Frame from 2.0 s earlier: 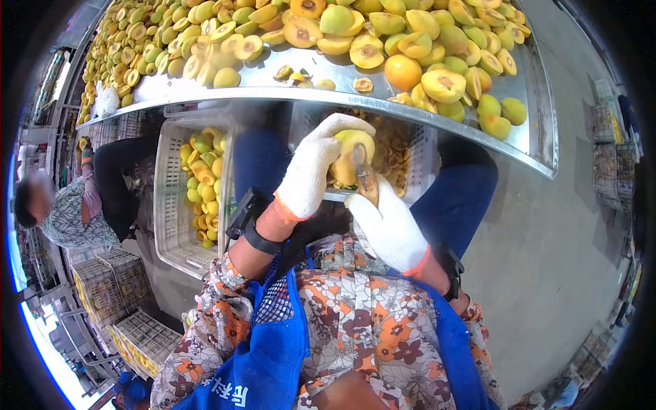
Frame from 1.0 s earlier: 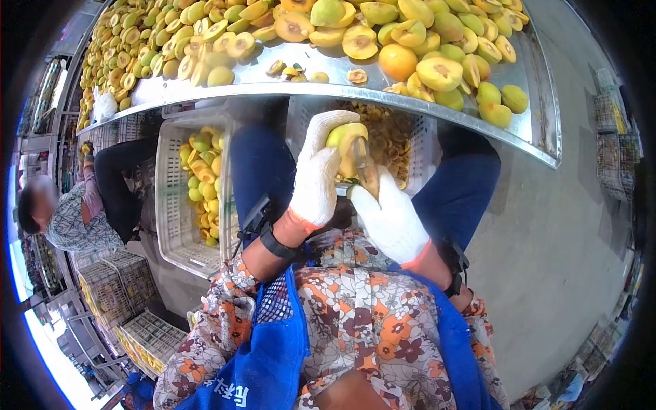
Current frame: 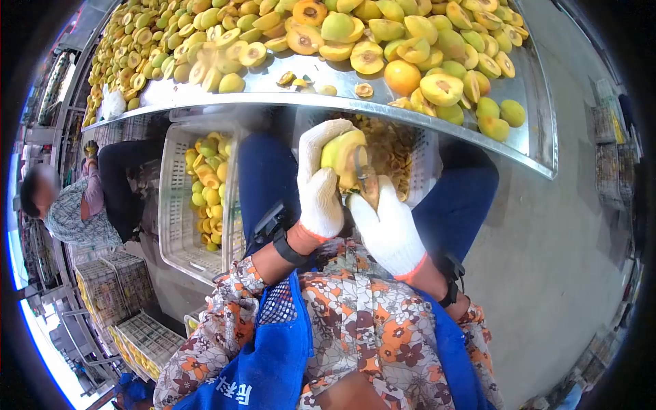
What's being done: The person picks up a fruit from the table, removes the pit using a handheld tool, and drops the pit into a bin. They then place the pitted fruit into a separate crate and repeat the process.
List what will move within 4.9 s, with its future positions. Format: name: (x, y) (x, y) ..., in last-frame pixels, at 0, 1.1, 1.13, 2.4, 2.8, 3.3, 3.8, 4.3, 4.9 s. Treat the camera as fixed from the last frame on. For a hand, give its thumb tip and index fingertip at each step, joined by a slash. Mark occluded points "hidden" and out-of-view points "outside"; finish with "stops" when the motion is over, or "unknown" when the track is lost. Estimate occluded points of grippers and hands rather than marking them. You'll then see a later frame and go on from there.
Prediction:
wooden-handled pitting tool: (368, 181) (371, 185) (371, 186) (348, 176) (337, 178) (336, 186) (347, 186) (361, 194) (357, 164)
yellow-green peach half: (343, 155) (360, 154) (363, 155) (352, 153) (340, 150) (341, 160) (201, 153) hidden hidden
large orange-yellow peach half: (304, 39) (304, 39) (304, 39) (304, 39) (304, 39) (304, 39) (304, 39) (308, 38) (325, 136)
left hand: (332, 166)/(341, 124) (363, 148)/(373, 142) (362, 147)/(373, 145) (347, 137)/(370, 147) (319, 127)/(343, 126) (321, 142)/(346, 139) (187, 141)/(194, 137) (304, 43)/(303, 20) (320, 125)/(332, 103)
right hand: (351, 206)/(369, 183) (361, 208)/(358, 211) (360, 210)/(357, 213) (352, 195)/(352, 213) (343, 197)/(342, 216) (346, 200)/(343, 222) (343, 216)/(347, 220) (355, 215)/(359, 219) (345, 194)/(349, 170)

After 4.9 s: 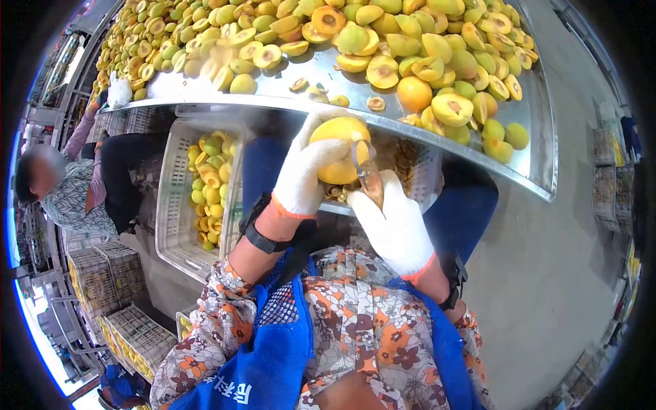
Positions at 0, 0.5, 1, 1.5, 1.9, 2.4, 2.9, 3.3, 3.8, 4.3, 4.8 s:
wooden-handled pitting tool: (369, 178) (374, 187) (361, 197) (372, 194) (374, 204) (373, 201) (367, 190) (359, 185) (377, 196) (373, 191) (374, 180)
large orange-yellow peach half: (340, 149) (354, 163) (358, 159) (363, 168) (375, 169) (376, 177) (373, 162) (364, 159) hidden hidden hidden
yellow peach half: hidden hidden hidden hidden hidden hidden hidden hidden hidden (356, 63) (347, 147)
left hand: (337, 139)/(349, 117) (338, 143)/(353, 125) (340, 141)/(353, 128) (348, 150)/(359, 135) (367, 155)/(377, 144) (371, 156)/(386, 153) (361, 142)/(374, 138) (343, 136)/(373, 139) (226, 119)/(213, 112) (365, 69)/(343, 49) (342, 139)/(350, 122)
right hand: (355, 207)/(360, 184) (353, 208)/(372, 196) (351, 223)/(358, 213) (356, 224)/(364, 206) (359, 223)/(358, 209) (368, 225)/(369, 236) (364, 206)/(363, 225) (364, 204)/(360, 222) (371, 214)/(373, 220) (365, 212)/(371, 213) (362, 202)/(364, 199)

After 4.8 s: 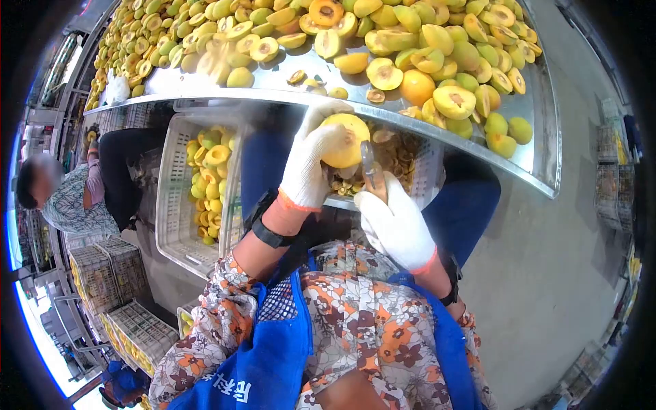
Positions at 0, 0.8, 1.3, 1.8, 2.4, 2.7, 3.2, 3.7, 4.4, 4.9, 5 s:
wooden-handled pitting tool: (373, 174) (374, 193) (379, 193) (372, 188) (372, 191) (366, 191) (367, 180) (360, 197) (372, 196) (365, 188) (363, 188)
yellow peach half: (344, 140) (372, 163) (379, 162) (378, 169) hidden hidden hidden hidden hidden hidden hidden
golden peach half: (352, 63) (352, 63) (352, 63) (352, 63) (352, 63) (352, 68) (338, 151) (348, 168) (375, 170) (371, 167) (368, 167)
left hand: (340, 131)/(348, 114) (363, 146)/(372, 145) (369, 146)/(381, 142) (366, 139)/(387, 147) (224, 123)/(217, 116) (350, 76)/(334, 48) (337, 123)/(358, 131) (343, 137)/(357, 155) (373, 145)/(384, 158) (375, 147)/(384, 166) (372, 146)/(379, 167)
right hand: (361, 197)/(363, 194) (360, 214)/(351, 210) (368, 211)/(369, 220) (375, 199)/(369, 218) (365, 212)/(370, 220) (360, 210)/(359, 215) (356, 202)/(366, 186) (352, 225)/(350, 208) (365, 216)/(365, 226) (370, 203)/(364, 223) (367, 205)/(361, 222)

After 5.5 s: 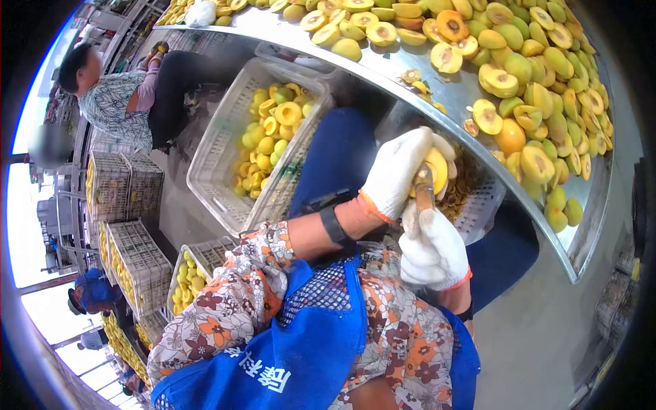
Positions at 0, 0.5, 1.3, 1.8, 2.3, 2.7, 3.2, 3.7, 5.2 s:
wooden-handled pitting tool: (423, 191) (442, 202) (457, 195) (450, 205) (457, 210) (447, 220) (444, 212) (439, 214) (448, 201)
pale yellow peach half: (446, 57) (446, 57) (446, 144) (461, 168) (462, 174) (456, 192) (453, 188) (447, 183) hidden
yellow peach half with brown pit: (487, 117) (487, 117) (487, 117) (487, 117) (487, 117) (487, 117) (487, 117) (487, 117) (457, 172)
left hand: (425, 132)/(448, 161) (329, 84)/(320, 70) (459, 135)/(465, 124) (456, 149)/(471, 152) (465, 159)/(476, 162) (464, 165)/(465, 184) (451, 145)/(467, 174) (447, 146)/(461, 167) (455, 145)/(464, 141)
right hand: (425, 215)/(416, 229) (429, 220)/(431, 227) (431, 227)/(432, 207) (434, 216)/(445, 207) (439, 225)/(430, 220) (433, 235)/(428, 237) (432, 233)/(425, 241) (431, 229)/(428, 244) (434, 217)/(446, 204)

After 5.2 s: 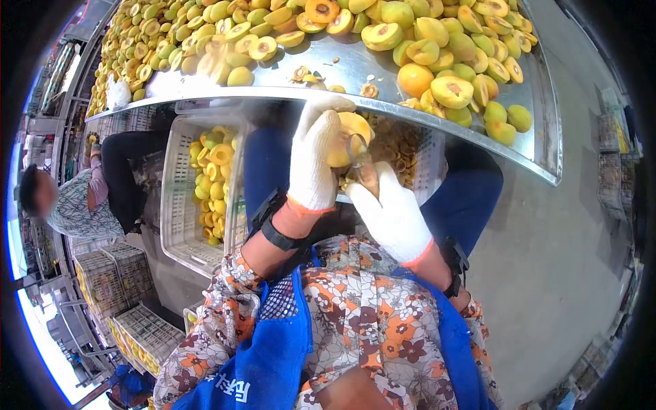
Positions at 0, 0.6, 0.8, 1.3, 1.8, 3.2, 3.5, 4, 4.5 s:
wooden-handled pitting tool: (364, 169) (371, 177) (382, 177) (373, 189) (365, 185) (381, 153) (351, 168) (350, 181) (361, 195)
yellow peach half with brown pit: (348, 138) (367, 142) (370, 138) (375, 157) (375, 157) hidden hidden hidden hidden
green-skinned peach half: (382, 36) (382, 36) (382, 36) (382, 36) (382, 36) (343, 123) (328, 130) (325, 160) (336, 178)
left hand: (331, 116)/(345, 107) (349, 128)/(371, 119) (363, 126)/(383, 119) (369, 130)/(387, 142) (361, 129)/(383, 141) (325, 133)/(354, 92) (295, 98)/(330, 87) (313, 118)/(355, 112) (353, 131)/(384, 136)
right hand: (352, 190)/(367, 173) (358, 196)/(356, 187) (367, 194)/(360, 192) (359, 208)/(360, 215) (362, 203)/(362, 219) (371, 180)/(370, 179) (340, 192)/(351, 186) (339, 210)/(339, 194) (346, 217)/(345, 211)

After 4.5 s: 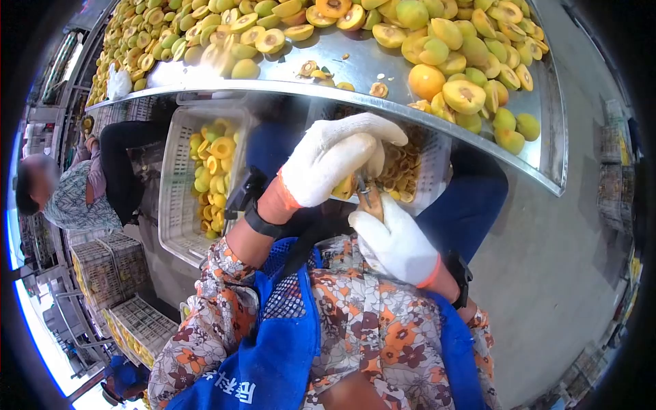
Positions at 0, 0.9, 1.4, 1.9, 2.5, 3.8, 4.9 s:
wooden-handled pitting tool: (369, 199) (370, 194) (370, 194) (371, 182) (372, 190) (372, 199) (377, 193)
green-skinned peach half: (346, 182) (351, 177) (348, 178) (359, 154) (367, 159) (377, 174) (235, 129)
left hand: (369, 136)/(397, 140) (357, 124)/(390, 130) (374, 136)/(397, 143) (333, 121)/(359, 128) (355, 128)/(369, 139) (379, 152)/(384, 161) (234, 107)/(228, 102)
right hand: (353, 221)/(351, 214) (354, 215)/(356, 203) (357, 212)/(355, 211) (356, 198)/(373, 185) (355, 210)/(365, 192) (365, 219)/(367, 224) (366, 219)/(369, 221)

